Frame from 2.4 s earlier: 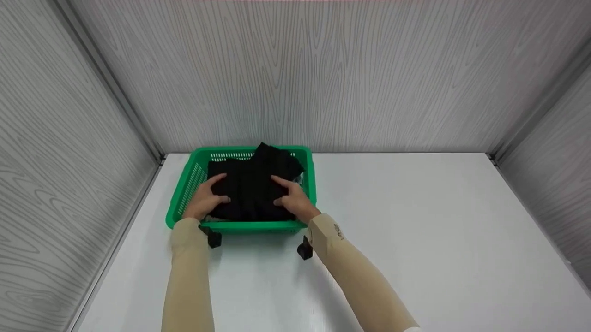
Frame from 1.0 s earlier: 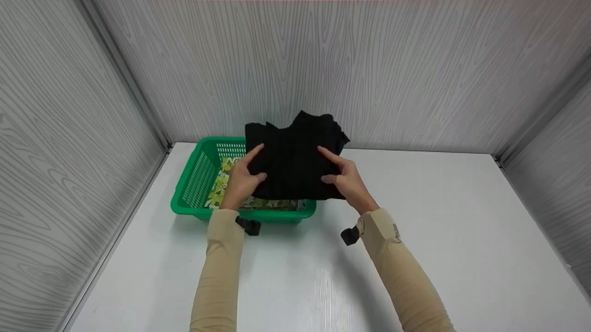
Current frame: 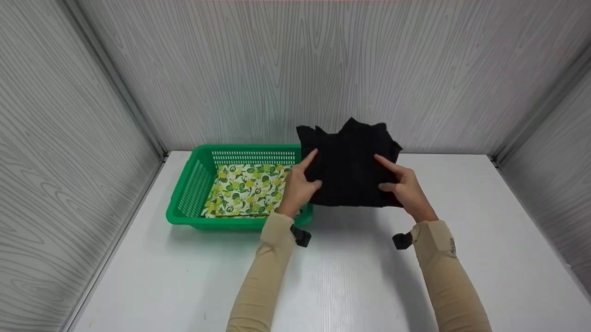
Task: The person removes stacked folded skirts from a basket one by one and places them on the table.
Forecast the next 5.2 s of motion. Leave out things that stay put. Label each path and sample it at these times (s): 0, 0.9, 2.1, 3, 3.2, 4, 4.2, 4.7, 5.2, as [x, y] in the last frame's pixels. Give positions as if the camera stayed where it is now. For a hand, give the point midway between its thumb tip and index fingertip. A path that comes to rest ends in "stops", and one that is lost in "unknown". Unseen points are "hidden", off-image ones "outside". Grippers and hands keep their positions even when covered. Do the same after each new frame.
folded black skirt: [349, 167] [374, 191] [362, 197] [363, 181] stops
left hand: [314, 161] [342, 187] [343, 224] [342, 202] [344, 198] [304, 183] [293, 182] [271, 183] [252, 184]
right hand: [373, 167] [393, 190] [383, 223] [376, 206] [377, 200] [356, 181] [348, 180] [325, 176] [303, 177]

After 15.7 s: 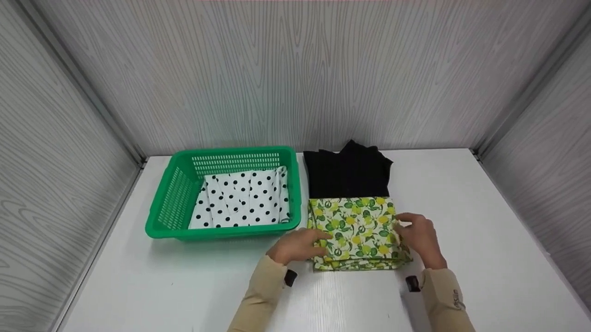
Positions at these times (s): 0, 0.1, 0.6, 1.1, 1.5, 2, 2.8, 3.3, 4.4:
left hand: [326, 238] [328, 235] [304, 207] [276, 204] [267, 204] [259, 202] [239, 194] [226, 192] [213, 193]
right hand: [390, 218] [386, 214] [360, 196] [339, 189] [328, 185] [314, 184] [274, 183] [263, 187] [262, 187]

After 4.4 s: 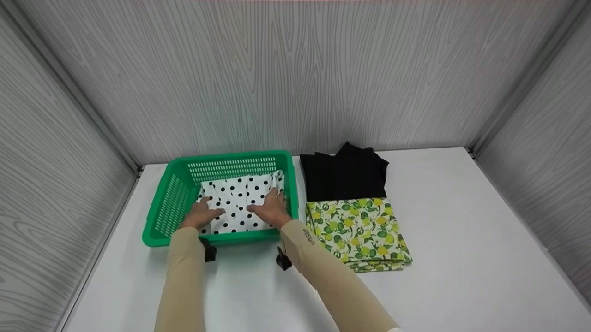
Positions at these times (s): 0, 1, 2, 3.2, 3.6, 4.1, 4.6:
folded white polka-dot skirt: [240, 203] [237, 205] [235, 195] [257, 183] [269, 183] [287, 181] [302, 178]
left hand: [210, 200] [205, 205] [204, 193] [219, 182] [231, 181] [248, 179] [263, 177]
right hand: [259, 192] [257, 196] [256, 189] [284, 180] [297, 180] [317, 181] [330, 180]

